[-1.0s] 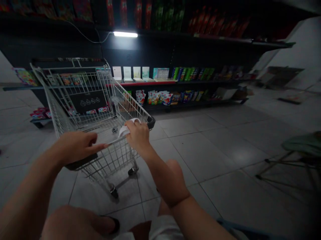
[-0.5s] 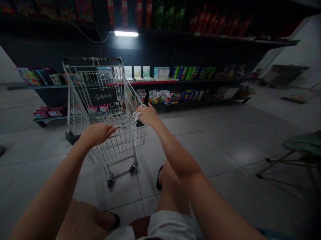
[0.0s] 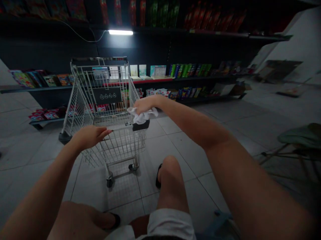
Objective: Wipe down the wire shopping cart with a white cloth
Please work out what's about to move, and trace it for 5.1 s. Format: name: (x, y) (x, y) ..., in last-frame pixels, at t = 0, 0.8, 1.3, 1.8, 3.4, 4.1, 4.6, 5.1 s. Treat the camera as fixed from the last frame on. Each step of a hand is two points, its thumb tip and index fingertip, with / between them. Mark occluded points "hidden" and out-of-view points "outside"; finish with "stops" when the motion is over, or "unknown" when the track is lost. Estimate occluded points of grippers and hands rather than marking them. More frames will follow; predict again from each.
wire shopping cart: (104, 115) (112, 112) (113, 110) (114, 111) (107, 113) (105, 113) (105, 116) (95, 119)
white cloth: (140, 125) (150, 139) (152, 135) hidden (154, 137) (149, 119) (131, 95) (122, 99)
left hand: (111, 132)/(103, 139) (142, 125)/(135, 131) (143, 126)/(135, 132) (143, 125)/(134, 131) (137, 126)/(130, 131) (139, 128)/(130, 133) (132, 140)/(122, 146) (94, 138)/(88, 150)

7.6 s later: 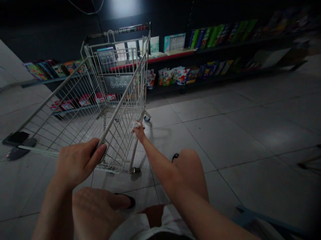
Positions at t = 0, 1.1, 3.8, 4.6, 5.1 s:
wire shopping cart: (100, 103) (102, 103) (115, 119) (126, 117) (127, 119)
white cloth: hidden (126, 167) (108, 152) (110, 134) (116, 131)
left hand: (102, 147)/(92, 156) (103, 145)/(93, 154) (73, 156)/(63, 166) (74, 153)/(64, 163) (73, 153)/(60, 163)

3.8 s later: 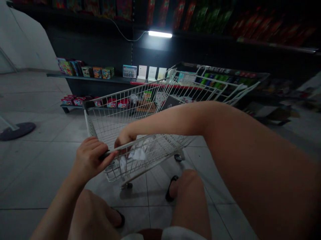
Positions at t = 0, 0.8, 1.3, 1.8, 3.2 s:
wire shopping cart: (158, 127) (169, 128) (167, 130) (171, 133) (163, 124)
white cloth: (133, 155) (139, 139) (145, 137) (149, 146) (245, 107)
left hand: (114, 150)/(103, 157) (118, 148)/(104, 154) (114, 147)/(101, 153) (114, 147)/(101, 153) (147, 134)/(135, 136)
right hand: (106, 125)/(118, 129) (120, 121)/(130, 125) (130, 115)/(139, 121) (144, 122)/(153, 127) (239, 116)/(233, 114)

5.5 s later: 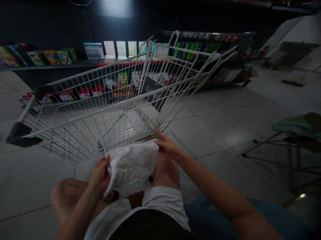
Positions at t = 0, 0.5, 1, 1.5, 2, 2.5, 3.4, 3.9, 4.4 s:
white cloth: (132, 167) (130, 167) (132, 157) (129, 157) (127, 172) (132, 169) (131, 160) (132, 158) (96, 123)
right hand: (154, 143)/(155, 132) (149, 150)/(149, 140) (151, 141)/(148, 138) (148, 137)/(147, 138) (133, 151)/(130, 158) (135, 145)/(134, 151) (137, 162)/(137, 161) (143, 169)/(131, 141) (93, 129)/(87, 116)

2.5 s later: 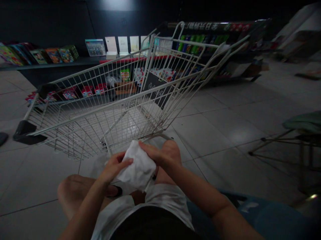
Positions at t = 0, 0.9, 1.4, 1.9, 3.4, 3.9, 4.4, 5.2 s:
wire shopping cart: (131, 98) (131, 98) (131, 98) (131, 98) (128, 105) (124, 103) (121, 101) (120, 101)
white cloth: (135, 167) (134, 158) (135, 157) (98, 121) (71, 130) (124, 112) (154, 94) (149, 94)
left hand: (129, 159)/(129, 154) (123, 153)/(125, 150) (128, 160)/(125, 156) (84, 135)/(80, 131) (46, 117)/(47, 131) (54, 122)/(53, 136) (64, 116)/(62, 123) (112, 105)/(103, 111)
right hand: (137, 143)/(137, 149) (140, 160)/(140, 159) (146, 167)/(133, 139) (95, 127)/(88, 113) (65, 135)/(56, 123) (116, 110)/(113, 101) (150, 95)/(141, 83) (156, 95)/(148, 92)

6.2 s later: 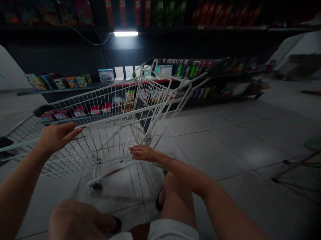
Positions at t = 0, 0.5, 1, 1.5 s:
wire shopping cart: (110, 123) (105, 124) (103, 124) (98, 126)
white cloth: (138, 136) (141, 130) (163, 96) (182, 78)
left hand: (78, 130)/(70, 137) (131, 108)/(127, 109) (146, 104)/(135, 112) (132, 109)/(122, 116)

